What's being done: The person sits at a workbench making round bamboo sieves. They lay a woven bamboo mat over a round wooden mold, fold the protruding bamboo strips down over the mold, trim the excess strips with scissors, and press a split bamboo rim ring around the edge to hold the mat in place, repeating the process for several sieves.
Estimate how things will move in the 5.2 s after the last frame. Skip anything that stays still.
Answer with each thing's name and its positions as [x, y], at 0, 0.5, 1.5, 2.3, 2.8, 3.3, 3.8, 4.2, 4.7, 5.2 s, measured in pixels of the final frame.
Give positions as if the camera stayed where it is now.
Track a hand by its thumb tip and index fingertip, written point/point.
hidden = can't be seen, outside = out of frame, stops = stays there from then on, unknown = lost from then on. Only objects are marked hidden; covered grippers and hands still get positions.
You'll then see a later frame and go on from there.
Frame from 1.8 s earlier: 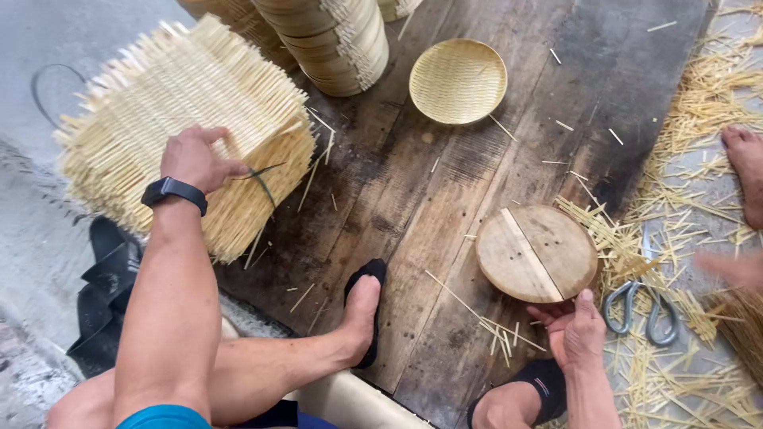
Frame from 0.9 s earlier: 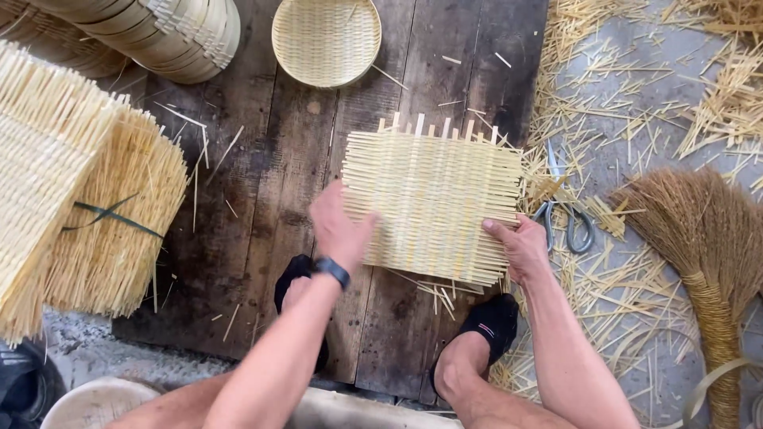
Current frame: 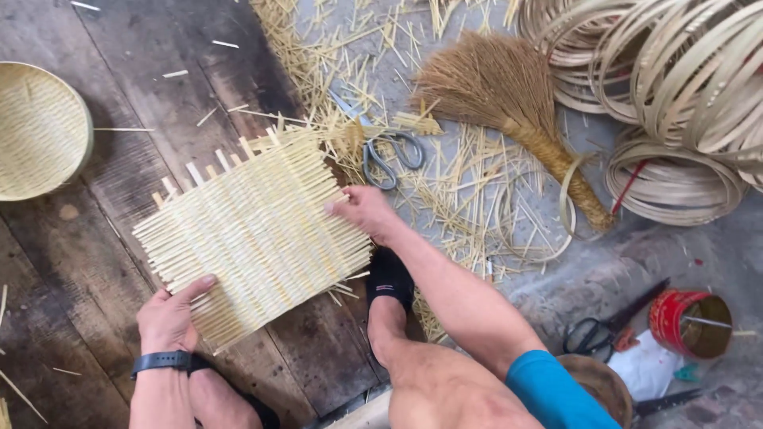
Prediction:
woven bamboo mat: [253, 236] [260, 231] [260, 253] [260, 253] [260, 253] [260, 253] [264, 251] [269, 248] [270, 270] [273, 265]
split bamboo rim ring: [534, 216] [507, 181] [219, 251] [265, 252] [275, 252] [285, 245] [270, 262] [274, 258] [274, 272] [275, 266]
left hand: [211, 280]/[198, 270] [214, 277]/[149, 279] [115, 273]/[135, 268] [207, 274]/[201, 268] [213, 273]/[203, 271] [273, 266]/[282, 248] [253, 228]/[251, 203] [238, 215]/[236, 202] [237, 206]/[245, 216] [239, 206]/[237, 225]
right hand: [328, 208]/[330, 201] [480, 221]/[483, 214] [297, 208]/[284, 195] [318, 212]/[319, 203] [329, 214]/[333, 207] [333, 215]/[337, 205] [278, 336]/[258, 276] [280, 323]/[258, 281] [253, 210]/[255, 210] [268, 193]/[290, 213]

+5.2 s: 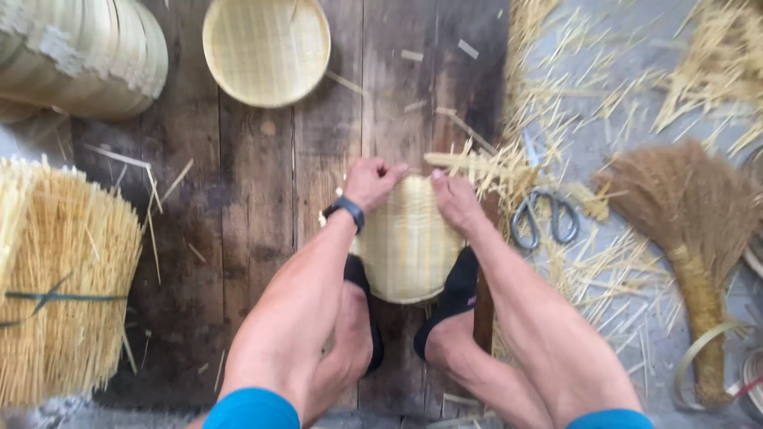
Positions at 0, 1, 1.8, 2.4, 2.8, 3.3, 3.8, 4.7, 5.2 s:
round wooden mold: hidden hidden [410, 226] [410, 236] [416, 223] [433, 228] [436, 230] [437, 243] [428, 243]
woven bamboo mat: [408, 238] [415, 222] [412, 224] [416, 240] [422, 228] [437, 231] [438, 235] [435, 242] [423, 242]
split bamboo rim ring: [408, 240] [414, 219] [410, 226] [410, 239] [415, 224] [433, 229] [436, 231] [437, 243] [428, 243]
large metal scissors: [540, 199] [540, 199] [543, 230] [554, 300] [558, 226] [509, 240] [505, 219] stops
left hand: [407, 171]/[392, 186] [403, 187]/[383, 189] [449, 257]/[427, 217] [450, 269]/[403, 209] [432, 238]/[411, 194] [447, 245]/[429, 196] [443, 252]/[444, 199] [444, 275]/[464, 230] [451, 282]/[458, 261]
right hand: [436, 172]/[438, 197] [627, 220]/[635, 215] [540, 240]/[535, 233] [567, 322]/[571, 320] [554, 247]/[566, 242] [526, 251]/[540, 257] [515, 229]/[541, 223] [533, 228]/[544, 233] [526, 226]/[545, 224]

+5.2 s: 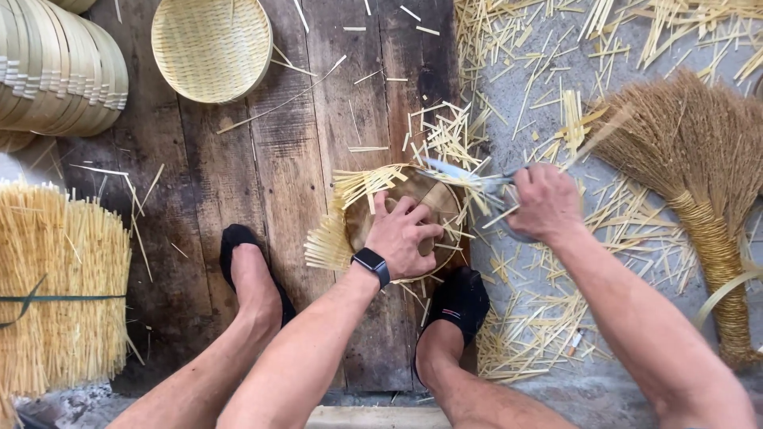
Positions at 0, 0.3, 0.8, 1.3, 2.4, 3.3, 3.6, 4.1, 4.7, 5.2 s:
round wooden mold: [403, 222] [399, 222] [402, 216] [412, 220] [406, 221] [405, 232] [412, 235] [412, 238] [410, 232] [412, 205]
woven bamboo mat: [397, 222] [394, 218] [400, 212] [411, 215] [406, 221] [405, 232] [412, 235] [412, 237] [409, 232] [411, 206]
split bamboo rim ring: [403, 222] [399, 222] [402, 216] [412, 220] [406, 221] [405, 232] [412, 235] [412, 237] [409, 232] [411, 206]
large metal scissors: [486, 187] [488, 190] [493, 188] [480, 186] [462, 184] [562, 143] [559, 149] stops
left hand: [430, 259]/[436, 237] [435, 260]/[434, 225] [415, 240]/[409, 184] [408, 242]/[434, 192] [435, 256]/[433, 223] [426, 212]/[424, 185] [428, 184]/[419, 180] [403, 170]/[390, 161] [355, 220]/[353, 219] [378, 236]/[383, 233]
right hand: [508, 192]/[528, 188] [515, 185]/[529, 191] [509, 186]/[525, 191] [493, 199]/[503, 177] [479, 196]/[498, 192] [540, 187]/[595, 155] [459, 232]/[470, 222] [461, 233]/[474, 238] [464, 232]/[462, 232] [459, 230]/[457, 234]

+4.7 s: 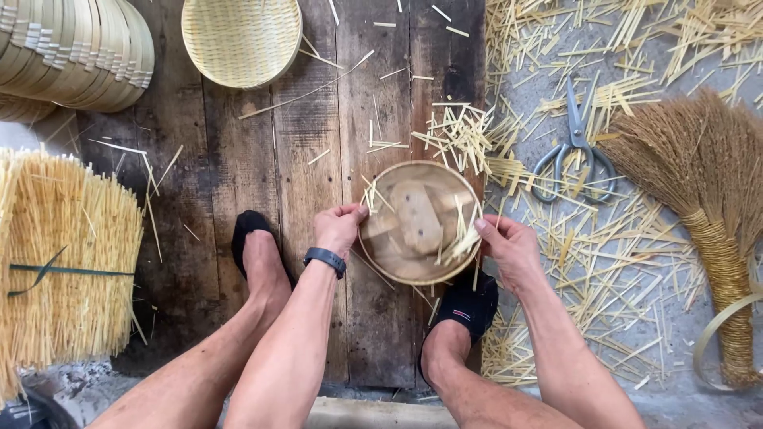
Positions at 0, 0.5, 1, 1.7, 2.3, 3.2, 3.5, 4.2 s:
round wooden mold: [420, 222] [423, 194] [439, 198] [522, 221] [539, 251] [430, 199] [414, 208] [400, 254]
woven bamboo mat: [420, 222] [423, 194] [421, 188] [391, 197] [229, 17] [231, 11] stops
split bamboo rim ring: [420, 222] [423, 194] [421, 188] [391, 197] [229, 17] [231, 11] stops
woven bamboo mat: hidden hidden hidden hidden outside outside outside [281, 147]
left hand: [364, 207]/[362, 206] [387, 224]/[391, 222] [405, 203]/[399, 184] [457, 229]/[437, 190] [246, 86]/[258, 73] [327, 173]/[314, 149] [173, 205]/[134, 191] [333, 256]/[345, 233]
right hand: [474, 225]/[472, 225] [468, 223]/[466, 227] [434, 219]/[472, 197] [553, 232]/[527, 220] [573, 266]/[562, 242] [472, 211]/[452, 199] [502, 216]/[484, 198] [536, 211]/[492, 203]

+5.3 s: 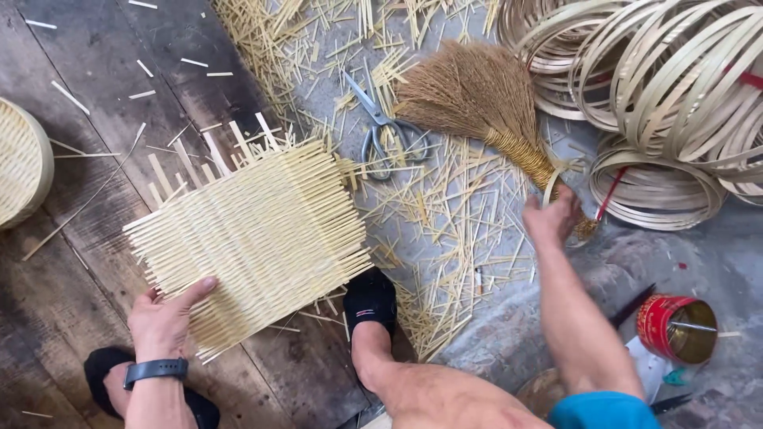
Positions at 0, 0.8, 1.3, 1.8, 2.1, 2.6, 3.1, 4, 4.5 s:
woven bamboo mat: [248, 238] [252, 229] [262, 247] stops
split bamboo rim ring: [569, 203] [541, 195] [294, 281] [195, 291] [269, 262] [199, 292] [243, 272] stops
left hand: [209, 279]/[171, 279] [215, 276]/[120, 271] [217, 247]/[245, 239] [170, 268]/[207, 266] [237, 296]/[197, 282] [136, 269]/[160, 260] [206, 277]/[200, 271] [214, 274]/[207, 273] [226, 220]/[213, 209]
right hand: [532, 198]/[564, 187] [607, 195]/[585, 205] [373, 179]/[356, 199] [332, 189]/[328, 192] [349, 184]/[343, 212] [307, 208]/[308, 195] [323, 211]/[316, 199] [322, 212]/[326, 205] [282, 287]/[278, 225]

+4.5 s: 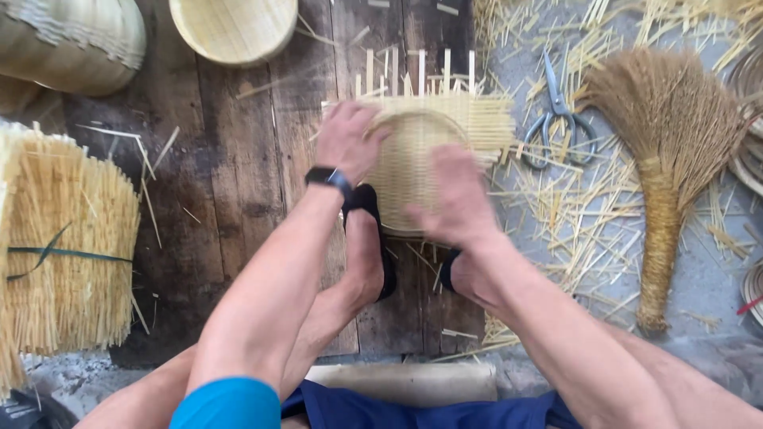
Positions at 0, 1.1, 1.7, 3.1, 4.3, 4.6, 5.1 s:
large metal scissors: [558, 117] [558, 117] [558, 117] [538, 138] [489, 173] [475, 163] [469, 156]
woven bamboo mat: [417, 161] [407, 181] [408, 174] [417, 179] [415, 194] [411, 195] [407, 175]
left hand: [386, 129]/[379, 114] [403, 111]/[398, 127] [408, 235]/[424, 223] [403, 202]/[409, 145] [392, 203]/[434, 165] [393, 195]/[431, 172] [436, 192]/[387, 142]
right hand: [409, 208]/[434, 151] [440, 118]/[438, 123] [557, 206]/[557, 207] [526, 175]/[552, 157] [513, 171]/[521, 174] [493, 167]/[511, 167] [480, 171]/[505, 161]

